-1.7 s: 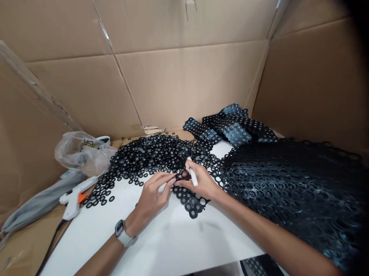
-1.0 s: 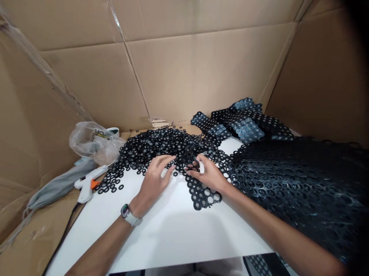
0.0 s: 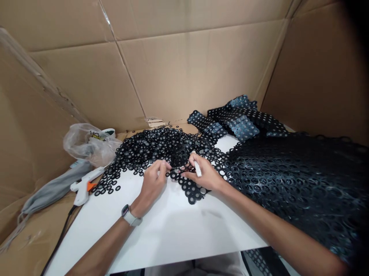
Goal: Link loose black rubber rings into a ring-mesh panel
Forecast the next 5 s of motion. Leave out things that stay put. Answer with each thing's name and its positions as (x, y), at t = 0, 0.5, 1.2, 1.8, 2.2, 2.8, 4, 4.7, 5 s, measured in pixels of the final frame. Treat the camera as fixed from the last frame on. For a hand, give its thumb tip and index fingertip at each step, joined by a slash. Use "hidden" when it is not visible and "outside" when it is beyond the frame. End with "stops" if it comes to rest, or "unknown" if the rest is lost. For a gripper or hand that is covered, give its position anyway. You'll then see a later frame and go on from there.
white pen-like tool: (197, 168) (197, 165) (197, 163) (197, 169) (199, 162) (196, 166) (198, 166) (200, 161) (201, 162)
left hand: (163, 162)/(168, 170) (178, 172)/(178, 169) (175, 170)/(176, 164) (175, 174)/(177, 180) (151, 158)/(155, 158) (179, 174)/(181, 173) (174, 169)/(176, 168) (173, 171)/(174, 166) (178, 174)/(178, 167)

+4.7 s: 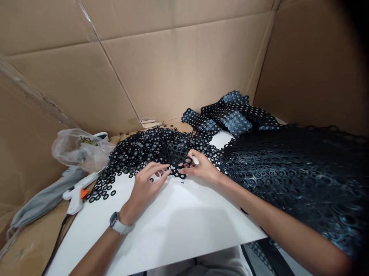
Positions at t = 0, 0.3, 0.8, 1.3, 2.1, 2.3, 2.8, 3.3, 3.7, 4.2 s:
white pen-like tool: (195, 159) (195, 161) (196, 167) (194, 172) (199, 161) (198, 162) (197, 162) (194, 163) (194, 163) (194, 166)
left hand: (168, 172)/(169, 166) (173, 174)/(173, 167) (177, 177)/(177, 177) unknown
right hand: (179, 171)/(190, 160) (178, 174)/(191, 162) (175, 177)/(191, 168) (176, 177)/(192, 172) (177, 169)/(194, 163) (177, 167)/(193, 163) (177, 167)/(192, 162) (175, 173)/(190, 163) (175, 173)/(190, 164) (176, 176)/(190, 167)

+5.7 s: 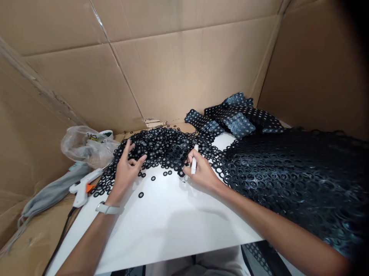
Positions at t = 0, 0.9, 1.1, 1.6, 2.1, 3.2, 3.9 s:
black rubber ring-mesh strip: (182, 153) (183, 155) (191, 171) (201, 193) (198, 190) stops
white pen-like tool: (194, 161) (210, 152) (203, 154) (195, 157) (195, 159) (191, 161) (192, 160)
left hand: (145, 156)/(133, 142) (171, 171)/(173, 167) (185, 187)/(187, 185) (184, 185)/(186, 180) (174, 173)/(176, 164) (155, 165)/(158, 156) (174, 174)/(178, 165)
right hand: (187, 170)/(191, 164) (198, 144)/(205, 156) (190, 149)/(198, 156) (187, 168)/(191, 157) (179, 171)/(187, 161) (184, 173)/(190, 160) (185, 170)/(190, 161)

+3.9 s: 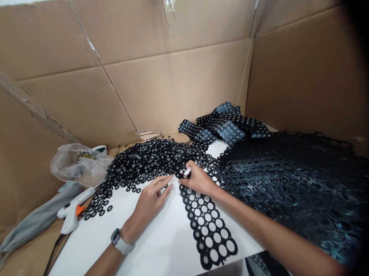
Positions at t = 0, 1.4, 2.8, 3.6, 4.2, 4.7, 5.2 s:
black rubber ring-mesh strip: (196, 201) (193, 201) (193, 201) (187, 202) (186, 197) (181, 192) (183, 195)
left hand: (170, 187)/(174, 177) (156, 177)/(155, 173) (156, 180)/(157, 172) (167, 185)/(172, 185) (160, 181)/(162, 174) (166, 185)/(167, 178) (167, 184)/(170, 186)
right hand: (182, 181)/(186, 171) (177, 180)/(186, 169) (176, 183)/(185, 171) (170, 192)/(183, 176) (171, 183)/(185, 171) (170, 186)/(179, 173) (171, 190)/(181, 176)

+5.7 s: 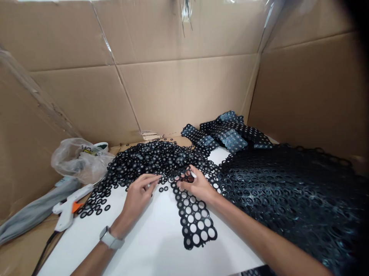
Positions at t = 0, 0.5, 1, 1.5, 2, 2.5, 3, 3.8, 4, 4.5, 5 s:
black rubber ring-mesh strip: (187, 195) (183, 192) (180, 191) (184, 187) (183, 186) (185, 180) (183, 181) (182, 181) (183, 180) (181, 182) (178, 183)
white pen-like tool: (193, 174) (189, 179) (188, 185) (191, 175) (188, 181) (190, 178) (191, 175) (189, 181) (190, 177) (189, 177) (188, 180)
left hand: (159, 181)/(161, 177) (169, 189)/(172, 181) (161, 184)/(163, 194) (166, 187)/(168, 179) (173, 192)/(176, 187) (149, 175)/(151, 172) (172, 193)/(175, 184) (156, 178)/(159, 180) (157, 181)/(157, 176) (171, 193)/(173, 186) (160, 183)/(161, 189)
right hand: (175, 184)/(184, 176) (171, 197)/(181, 181) (172, 195)/(176, 187) (175, 185)/(184, 176) (174, 197)/(181, 183) (179, 189)/(183, 178) (174, 188)/(183, 177) (176, 194)/(181, 182) (177, 190)/(183, 178) (173, 197)/(181, 179) (180, 198)/(182, 183)

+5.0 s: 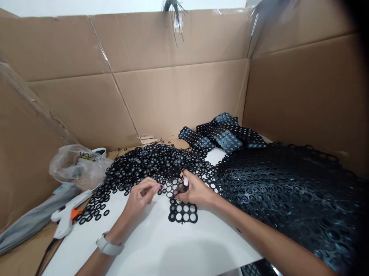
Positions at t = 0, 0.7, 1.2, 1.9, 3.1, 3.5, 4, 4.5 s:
black rubber ring-mesh strip: (176, 185) (180, 180) (178, 183) (177, 178) (177, 172) (175, 169) (176, 172) (176, 173)
white pen-like tool: (186, 181) (188, 174) (186, 179) (188, 173) (184, 181) (191, 173) (189, 173) (188, 177)
left hand: (158, 185)/(160, 191) (170, 195)/(172, 186) (172, 195)/(173, 192) (164, 183)/(165, 185) (170, 187)/(171, 192) (153, 178)/(150, 175) (163, 188)/(164, 185) (172, 192)/(171, 189)
right hand: (178, 199)/(180, 184) (173, 193)/(181, 176) (173, 200)/(177, 182) (175, 183)/(179, 177) (177, 188)/(181, 181) (184, 179)/(188, 173) (176, 182)/(184, 175) (175, 184)/(184, 178)

